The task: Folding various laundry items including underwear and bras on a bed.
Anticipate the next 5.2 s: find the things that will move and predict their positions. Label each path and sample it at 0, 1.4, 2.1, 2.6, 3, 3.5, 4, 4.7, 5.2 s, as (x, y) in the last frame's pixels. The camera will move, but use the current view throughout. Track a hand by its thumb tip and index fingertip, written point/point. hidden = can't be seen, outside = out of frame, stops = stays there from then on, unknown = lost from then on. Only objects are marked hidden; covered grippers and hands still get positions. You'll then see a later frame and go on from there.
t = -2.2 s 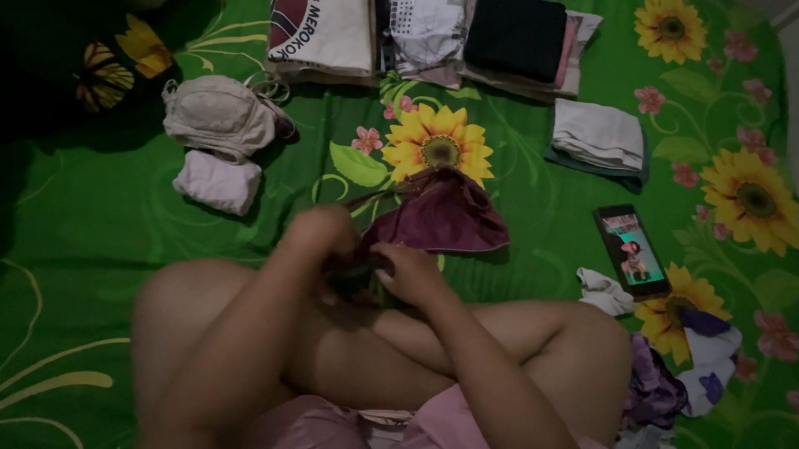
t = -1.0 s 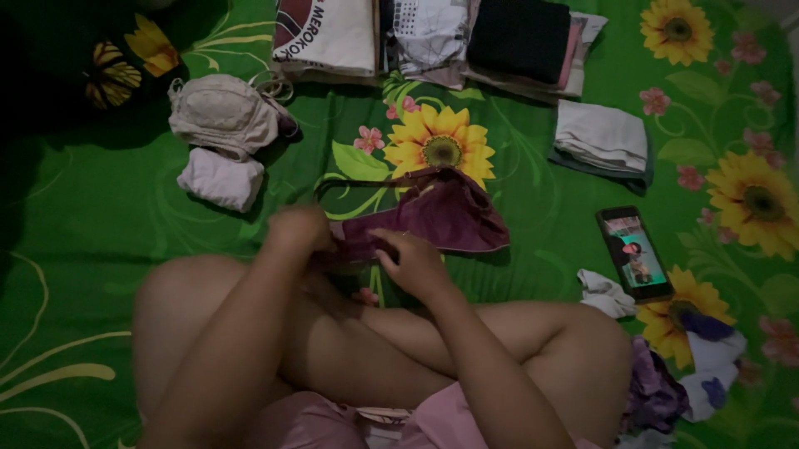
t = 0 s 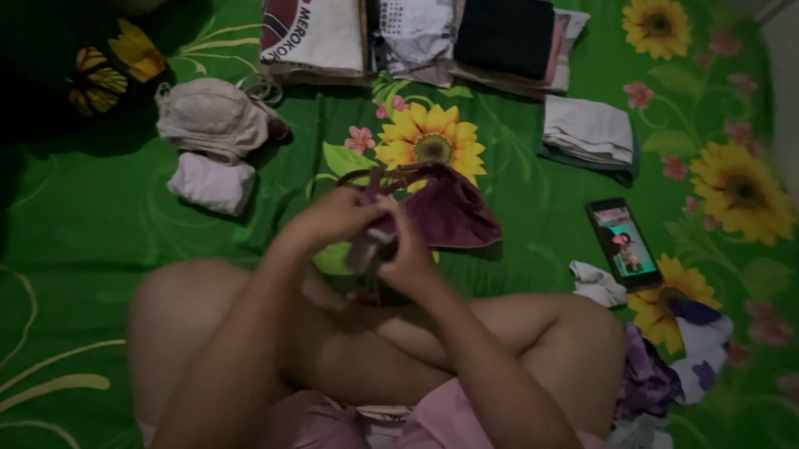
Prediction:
maroon bra: (437, 212) (441, 198) (476, 207) (469, 212) (464, 212) (455, 213) (449, 194) (217, 102) (232, 123)
left hand: (385, 212)/(375, 222) (442, 207)/(447, 206) (453, 182)/(430, 151) (446, 182)/(462, 182) (451, 190)/(459, 192) (430, 169)/(452, 187) (445, 177)/(452, 173) (184, 58)/(193, 79) (207, 85)/(173, 67)
right hand: (368, 264)/(371, 204) (447, 250)/(455, 207) (510, 187)/(479, 181) (503, 189)/(467, 184) (491, 191)/(493, 184) (495, 192)/(471, 188) (494, 188)/(470, 178) (462, 215)/(454, 228) (472, 217)/(458, 228)

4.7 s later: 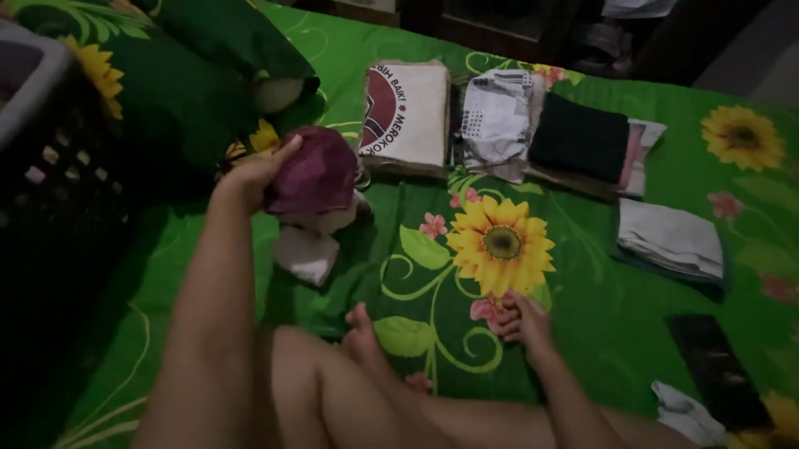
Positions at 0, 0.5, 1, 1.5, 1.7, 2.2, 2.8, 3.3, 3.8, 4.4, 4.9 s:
maroon bra: (312, 171) (319, 187) (304, 169) stops
purple floral underwear: outside outside outside outside outside outside (479, 259) (480, 260) (527, 312) (477, 276) (488, 257)
left hand: (300, 140)/(301, 154) (310, 159)/(289, 144) (379, 213)/(367, 179) (584, 429)/(606, 390) (589, 438)/(609, 387) (514, 281)/(524, 270) (449, 298)/(451, 290) (447, 321)/(445, 299) (466, 245)/(477, 253) (490, 323)/(486, 335) (449, 234)/(481, 246)
right hand: (515, 292)/(506, 304) (524, 295)/(510, 305) (509, 300)/(502, 302) (625, 448)/(627, 435) outside (736, 254)/(752, 232) (518, 278)/(524, 274) (526, 279)/(529, 283) (654, 278)/(632, 272) (494, 281)/(512, 257) (497, 282)/(508, 265)

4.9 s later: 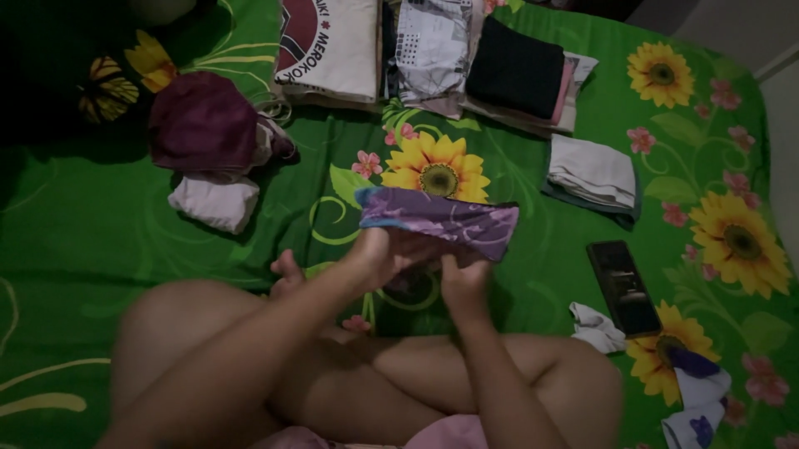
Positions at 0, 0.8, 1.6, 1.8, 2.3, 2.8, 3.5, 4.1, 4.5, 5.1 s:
purple floral underwear: (438, 226) (423, 245) (411, 246) (410, 254) (402, 264) (426, 232) (454, 239) (412, 236) (418, 268) (424, 257)
left hand: (394, 203)/(430, 214) (375, 279)/(382, 245) (409, 297)/(408, 287) (398, 314)/(391, 312) (376, 322)/(377, 313) (401, 247)/(394, 239) (423, 244)/(438, 245) (371, 172)/(428, 185) (438, 241)/(438, 252) (422, 209)/(432, 212)
right hand: (448, 253)/(459, 233) (401, 312)/(406, 295) (422, 307)/(423, 303) (415, 308)/(418, 308) (416, 272)/(418, 256) (488, 228)/(457, 218) (525, 247)/(478, 232) (468, 232)/(436, 222) (457, 249)/(450, 237) (480, 237)/(469, 227)

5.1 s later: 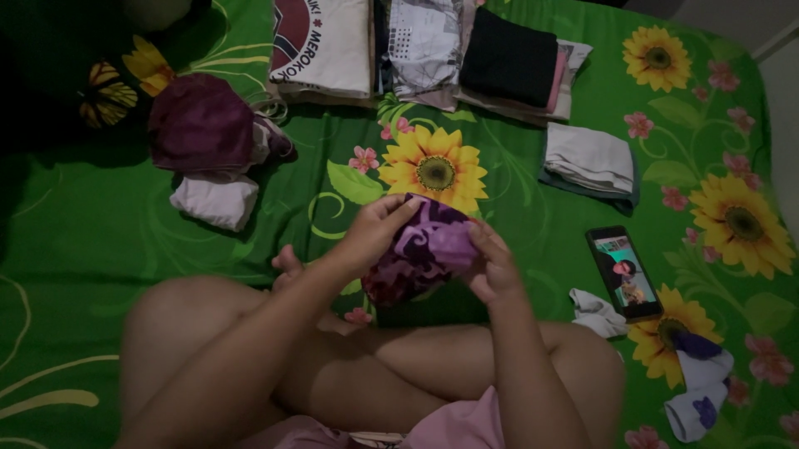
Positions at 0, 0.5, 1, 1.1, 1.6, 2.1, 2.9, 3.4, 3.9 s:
purple floral underwear: (419, 249) (466, 267) (460, 226) (451, 225) (448, 227) (463, 218) (455, 221) (467, 247) (454, 209)
left hand: (415, 202)/(426, 205) (408, 284)/(440, 245) (387, 198)/(358, 140) (386, 203)/(372, 158) (421, 309)/(415, 285) (407, 238)/(398, 220) (377, 191)/(378, 181) (346, 220)/(356, 190) (352, 130)/(357, 113)
right hand: (474, 227)/(463, 218) (528, 273)/(515, 252) (502, 217)/(515, 187) (495, 222)/(516, 204) (476, 253)/(477, 232) (526, 237)/(527, 236) (528, 227)/(531, 217) (611, 263)/(605, 234) (615, 193)/(594, 184)

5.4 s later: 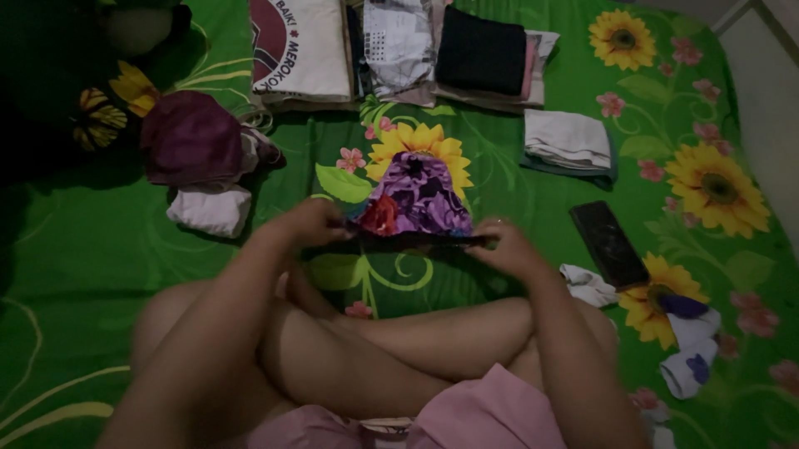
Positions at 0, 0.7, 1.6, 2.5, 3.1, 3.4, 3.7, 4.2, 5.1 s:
purple floral underwear: (412, 206) (411, 220) (406, 221) (419, 222) (417, 243) (410, 246) (423, 249) (440, 231) (440, 228)
left hand: (345, 238)/(344, 230) (342, 226)/(336, 231) (348, 211)/(344, 202) (340, 195)/(345, 203) (358, 201)/(349, 212) (378, 205)/(372, 205) (430, 217)/(425, 208) (436, 242)/(445, 236) (429, 222)/(419, 222)
right hand: (470, 256)/(471, 243) (484, 235)/(478, 235) (461, 243)/(473, 233) (491, 235)/(477, 230) (478, 216)/(481, 206) (436, 254)/(418, 226) (443, 248)/(432, 233) (448, 284)/(431, 270) (459, 211)/(470, 202)

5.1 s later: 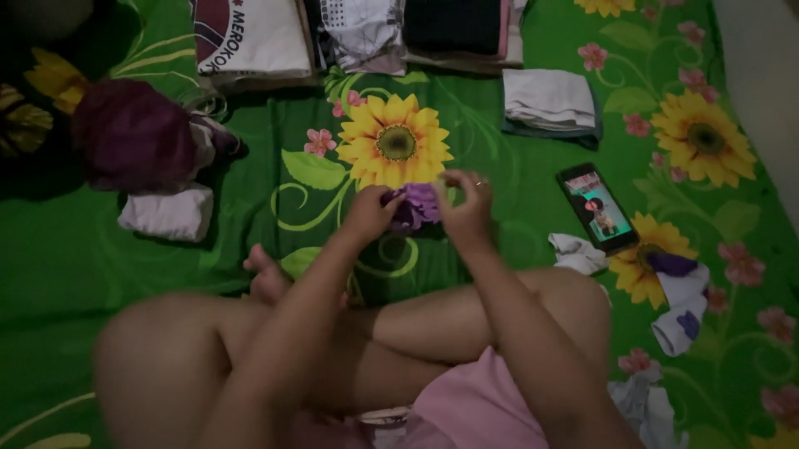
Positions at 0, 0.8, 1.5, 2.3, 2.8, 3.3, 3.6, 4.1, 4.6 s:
purple floral underwear: (416, 206) (412, 191) (414, 193) (408, 211) (427, 221) (415, 213) (415, 227) (437, 214) (385, 184)
left hand: (403, 200)/(394, 200) (408, 205)/(388, 205) (400, 191)/(404, 196) (393, 166)/(407, 178) (421, 181)/(429, 196) (395, 173)/(405, 185) (412, 174)/(416, 187) (422, 192)/(423, 191) (396, 192)/(374, 173)
right hand: (434, 188)/(446, 177) (414, 218)/(409, 196) (424, 198)/(420, 187) (427, 202)/(402, 199) (441, 201)/(418, 203) (422, 195)/(417, 181) (426, 212)/(408, 193) (454, 193)/(433, 193) (461, 188)/(436, 182)

